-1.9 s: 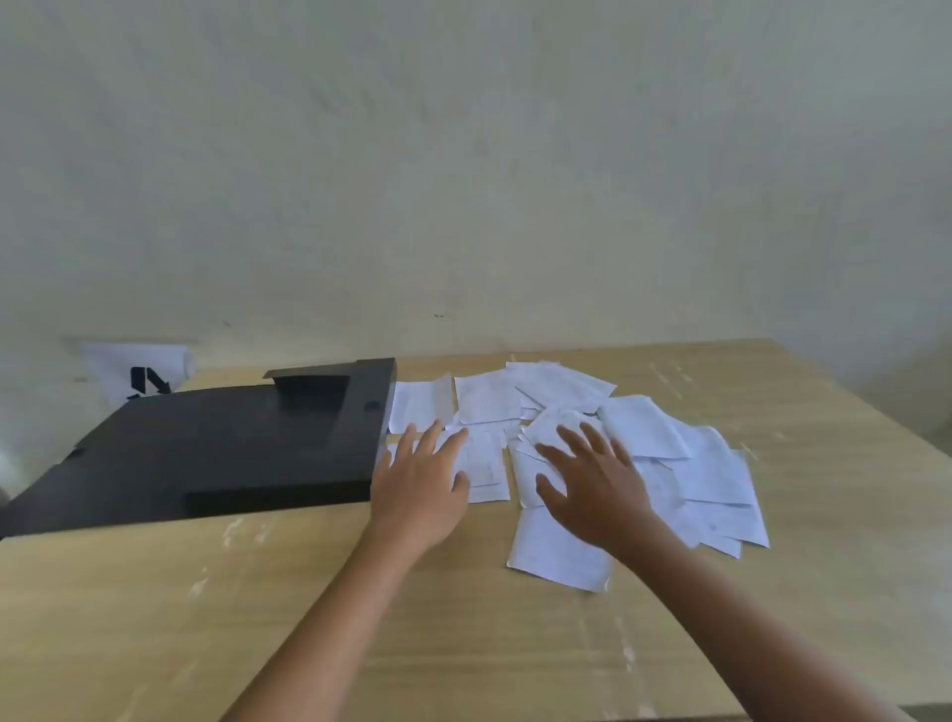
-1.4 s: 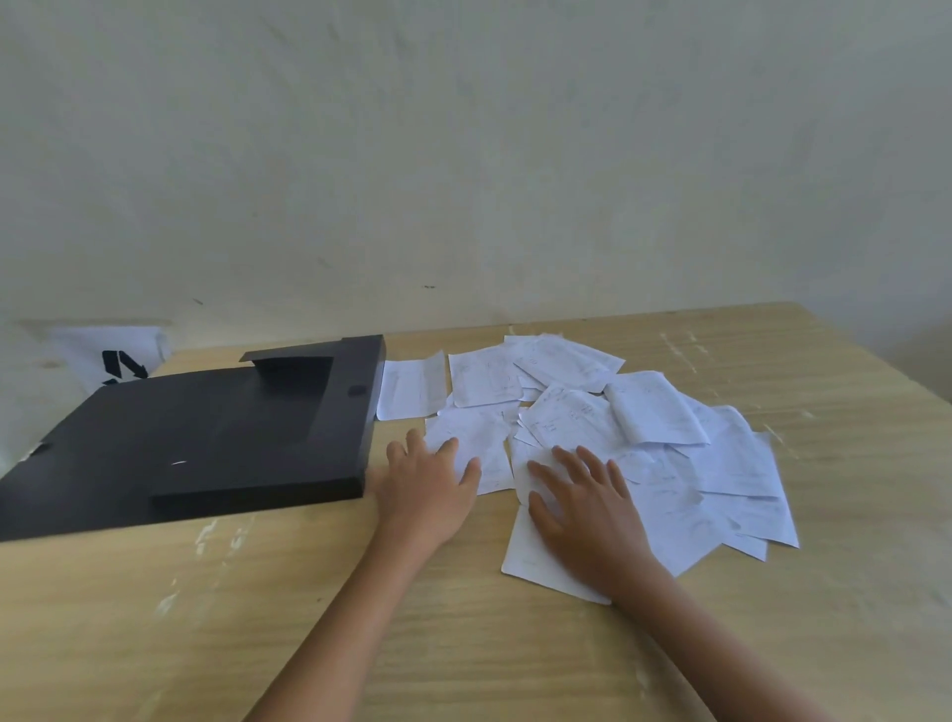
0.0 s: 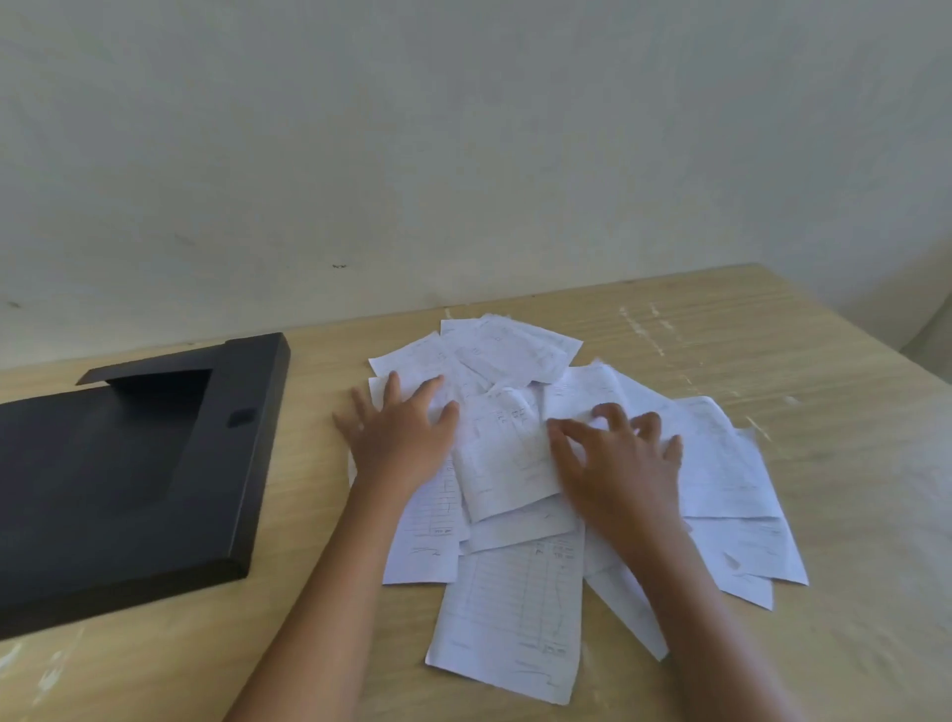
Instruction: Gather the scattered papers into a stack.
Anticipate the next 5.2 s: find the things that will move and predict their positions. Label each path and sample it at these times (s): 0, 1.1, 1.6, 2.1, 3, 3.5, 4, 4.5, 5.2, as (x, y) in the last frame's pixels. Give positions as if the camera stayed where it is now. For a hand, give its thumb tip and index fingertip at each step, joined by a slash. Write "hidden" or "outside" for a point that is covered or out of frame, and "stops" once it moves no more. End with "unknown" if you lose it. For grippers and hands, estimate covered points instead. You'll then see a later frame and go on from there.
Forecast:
pile of white paper receipts: (565, 499) (564, 496) (561, 503) (559, 495) (558, 516) (554, 514) (549, 540) (552, 531) (565, 528)
left hand: (450, 401)/(439, 378) (523, 523)/(495, 465) (475, 532)/(516, 474) (516, 440)/(502, 409) (526, 460)/(485, 455) (494, 444)/(489, 470) (481, 530)/(467, 470) (463, 485)/(453, 443) (552, 606)/(487, 529)
right hand: (555, 430)/(552, 426) (671, 544)/(662, 509) (711, 507)/(693, 497) (656, 450)/(635, 439) (659, 484)/(633, 461) (667, 489)/(655, 451) (665, 435)/(641, 414) (631, 484)/(636, 451) (634, 466)/(569, 437)

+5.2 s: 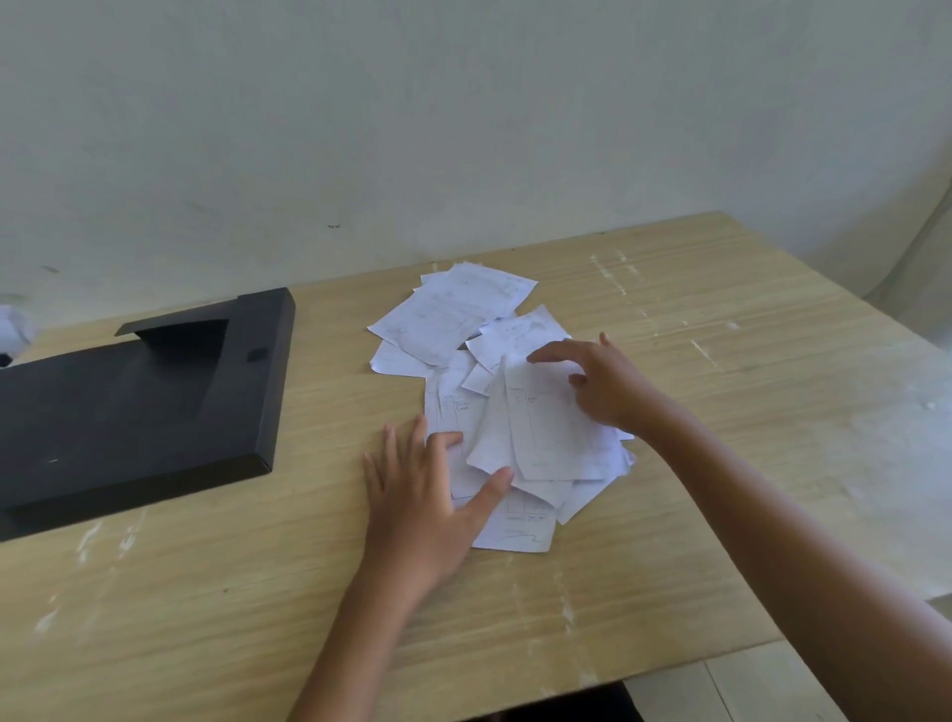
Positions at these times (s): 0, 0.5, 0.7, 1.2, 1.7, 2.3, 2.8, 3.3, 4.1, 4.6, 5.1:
pile of white paper receipts: (528, 432) (534, 426) (535, 431) (540, 443) (534, 444) (541, 447) (543, 444) (560, 406) (512, 446) (516, 444) (512, 438)
left hand: (506, 472)/(462, 430) (497, 415)/(462, 394) (479, 389)/(453, 376) (484, 386)/(485, 373) (455, 398)/(432, 370) (480, 465)/(448, 419) (490, 470)/(469, 419) (459, 445)/(471, 427) (474, 400)/(487, 409) (463, 394)/(475, 399) (469, 399)/(468, 386)
right hand: (587, 380)/(533, 359) (584, 367)/(581, 352) (621, 367)/(601, 380) (608, 361)/(608, 389) (631, 374)/(654, 429) (633, 415)/(633, 430) (625, 404)/(618, 405) (640, 374)/(623, 370) (572, 376)/(554, 411) (571, 349)/(563, 367) (536, 341)/(540, 356)

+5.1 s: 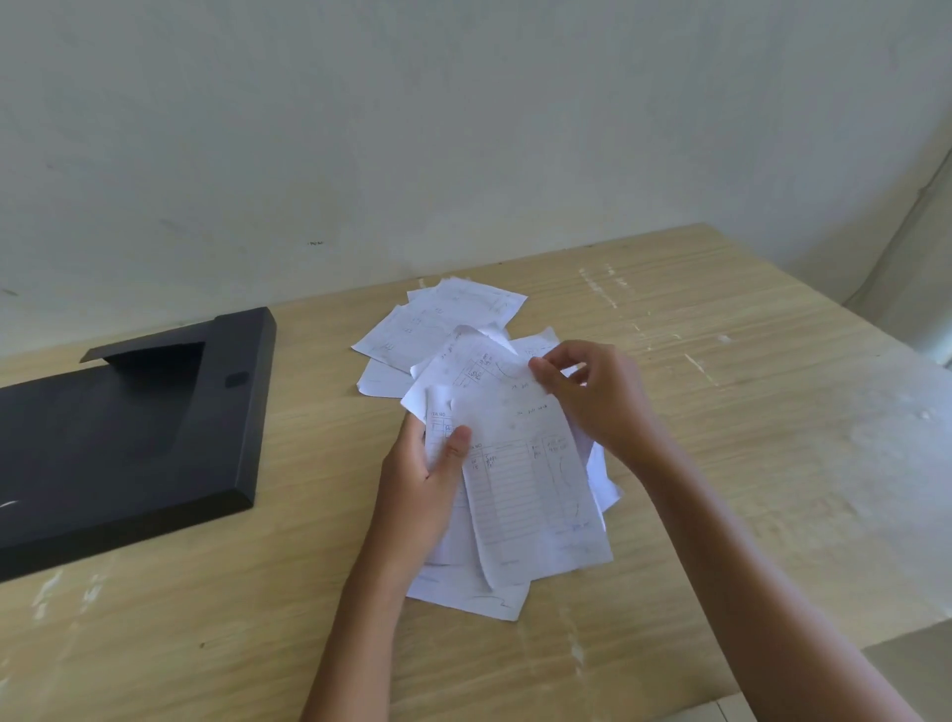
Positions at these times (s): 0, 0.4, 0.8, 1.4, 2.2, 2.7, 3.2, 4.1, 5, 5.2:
pile of white paper receipts: (509, 462) (498, 449) (485, 443) (476, 440) (475, 454) (505, 468) (504, 492) stops
small bunch of white paper receipts: (434, 320) (434, 320) (434, 320) (434, 320) (434, 320) (434, 320) (434, 320) (423, 299) (429, 297) (437, 298)
left hand: (464, 423)/(462, 409) (442, 408)/(456, 417) (403, 407)/(413, 395) (398, 410)/(414, 390) (443, 419)/(432, 419) (481, 449)/(441, 403) (391, 354)/(366, 368) (362, 322)/(345, 329) (426, 315)/(392, 320) (421, 310)/(392, 319)
right hand: (531, 361)/(537, 376) (531, 341)/(539, 377) (579, 375)/(546, 416) (538, 419)/(560, 466) (532, 413)/(532, 395) (563, 420)/(551, 419) (551, 349)/(537, 342) (510, 295)/(505, 290) (484, 305)/(477, 305) (473, 308)/(472, 302)

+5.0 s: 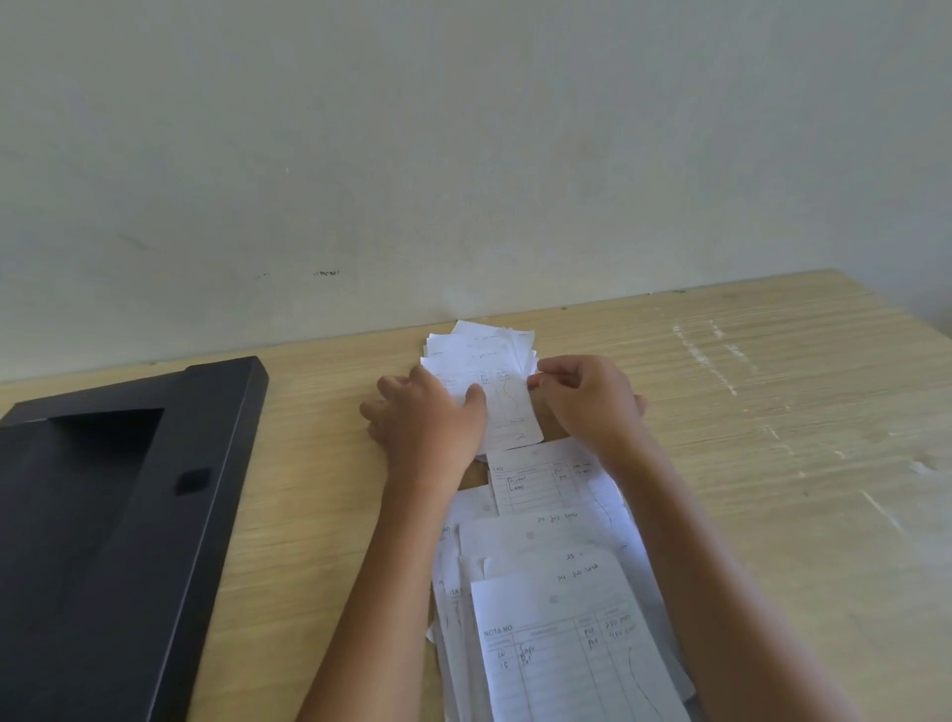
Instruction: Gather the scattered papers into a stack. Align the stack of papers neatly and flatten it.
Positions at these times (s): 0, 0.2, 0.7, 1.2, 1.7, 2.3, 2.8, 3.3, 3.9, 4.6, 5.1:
pile of white paper receipts: (550, 610) (550, 610) (550, 610) (550, 610) (550, 610) (530, 556) (524, 580) (515, 553) (516, 538) (539, 547) (543, 567)
small bunch of white paper receipts: (483, 384) (495, 384) (498, 383) (460, 451) outside hidden hidden hidden hidden hidden hidden
left hand: (468, 386)/(420, 385) (460, 374)/(420, 379) (458, 377)/(432, 376) (411, 389)/(410, 390) (493, 588)/(458, 567) (519, 662)/(417, 620) outside outside/(390, 634) (467, 560)/(488, 485) (562, 604)/(491, 601) (578, 586)/(473, 580)
right hand: (550, 377)/(538, 373) (535, 382)/(533, 371) (535, 390)/(533, 367) (583, 375)/(573, 360) (742, 607)/(778, 674) outside outside outside (665, 668)/(654, 606) (683, 658)/(691, 690) (655, 664)/(668, 614)

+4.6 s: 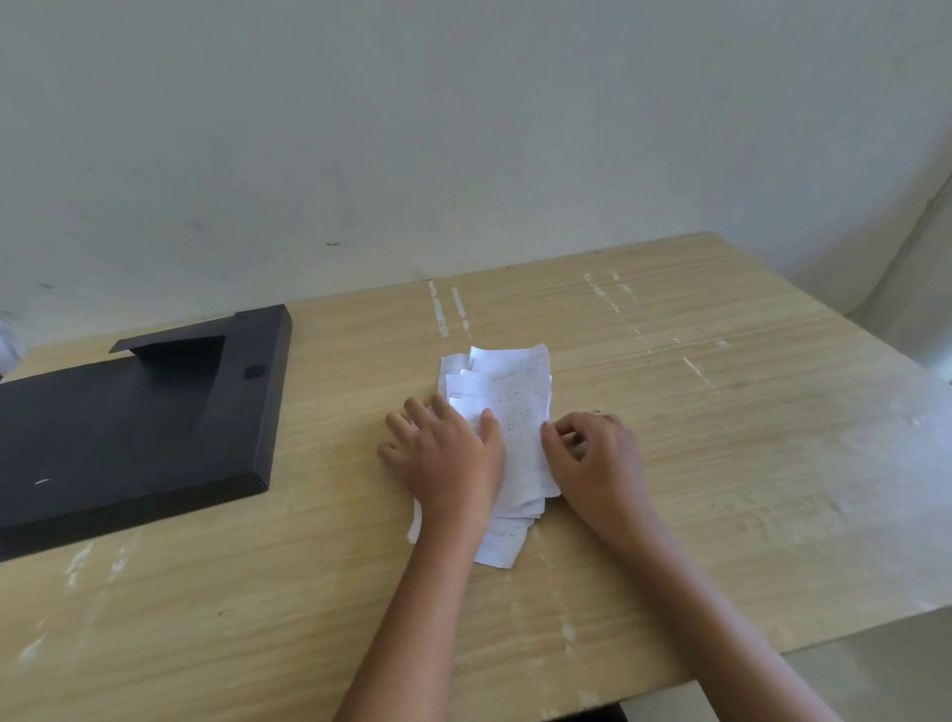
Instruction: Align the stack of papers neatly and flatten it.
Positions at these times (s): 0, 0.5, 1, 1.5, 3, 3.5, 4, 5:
pile of white paper receipts: (498, 447) (502, 462) (498, 453) (477, 286) (450, 321) (436, 327) (429, 332) (445, 328)
left hand: (487, 416)/(448, 428) (497, 408)/(436, 415) (492, 404)/(468, 372) (454, 285)/(438, 250) (419, 327)/(402, 306) (408, 323)/(396, 311) (398, 318)/(389, 307) (401, 313)/(393, 301)
right hand: (548, 427)/(553, 443) (538, 438)/(550, 420) (533, 436)/(546, 411) (513, 294)/(511, 274) (462, 323)/(471, 313) (488, 315)/(470, 309) (484, 316)/(464, 313) (497, 314)/(462, 340)

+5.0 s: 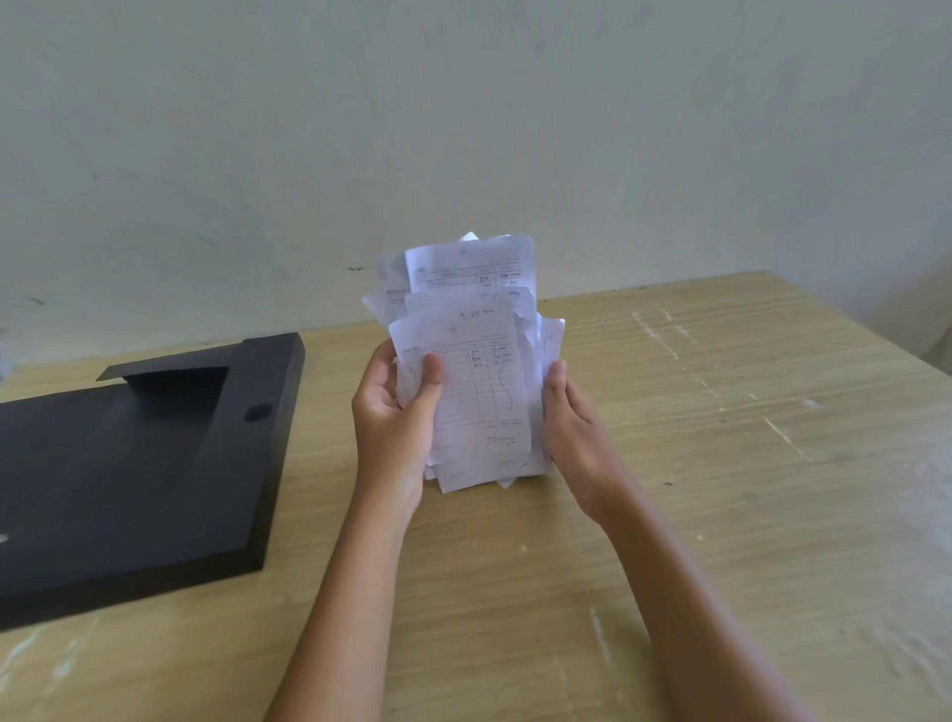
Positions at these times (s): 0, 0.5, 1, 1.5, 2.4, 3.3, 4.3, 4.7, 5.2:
pile of white paper receipts: (473, 365) (463, 366) (476, 386) (480, 385) (504, 383) (498, 337) (476, 420) (478, 415) (476, 399)
left hand: (438, 355)/(428, 339) (441, 364)/(423, 335) (448, 347)/(435, 338) (447, 356)/(447, 353) (429, 363)/(446, 351) (468, 362)/(420, 309) (475, 406)/(468, 392) (476, 406)/(462, 391) (452, 390)/(445, 380)
right hand: (554, 361)/(507, 389) (553, 346)/(516, 339) (547, 354)/(531, 367) (580, 333)/(558, 316) (529, 363)/(540, 334) (524, 351)/(526, 340) (446, 353)/(429, 325) (458, 349)/(442, 302) (568, 376)/(547, 374)

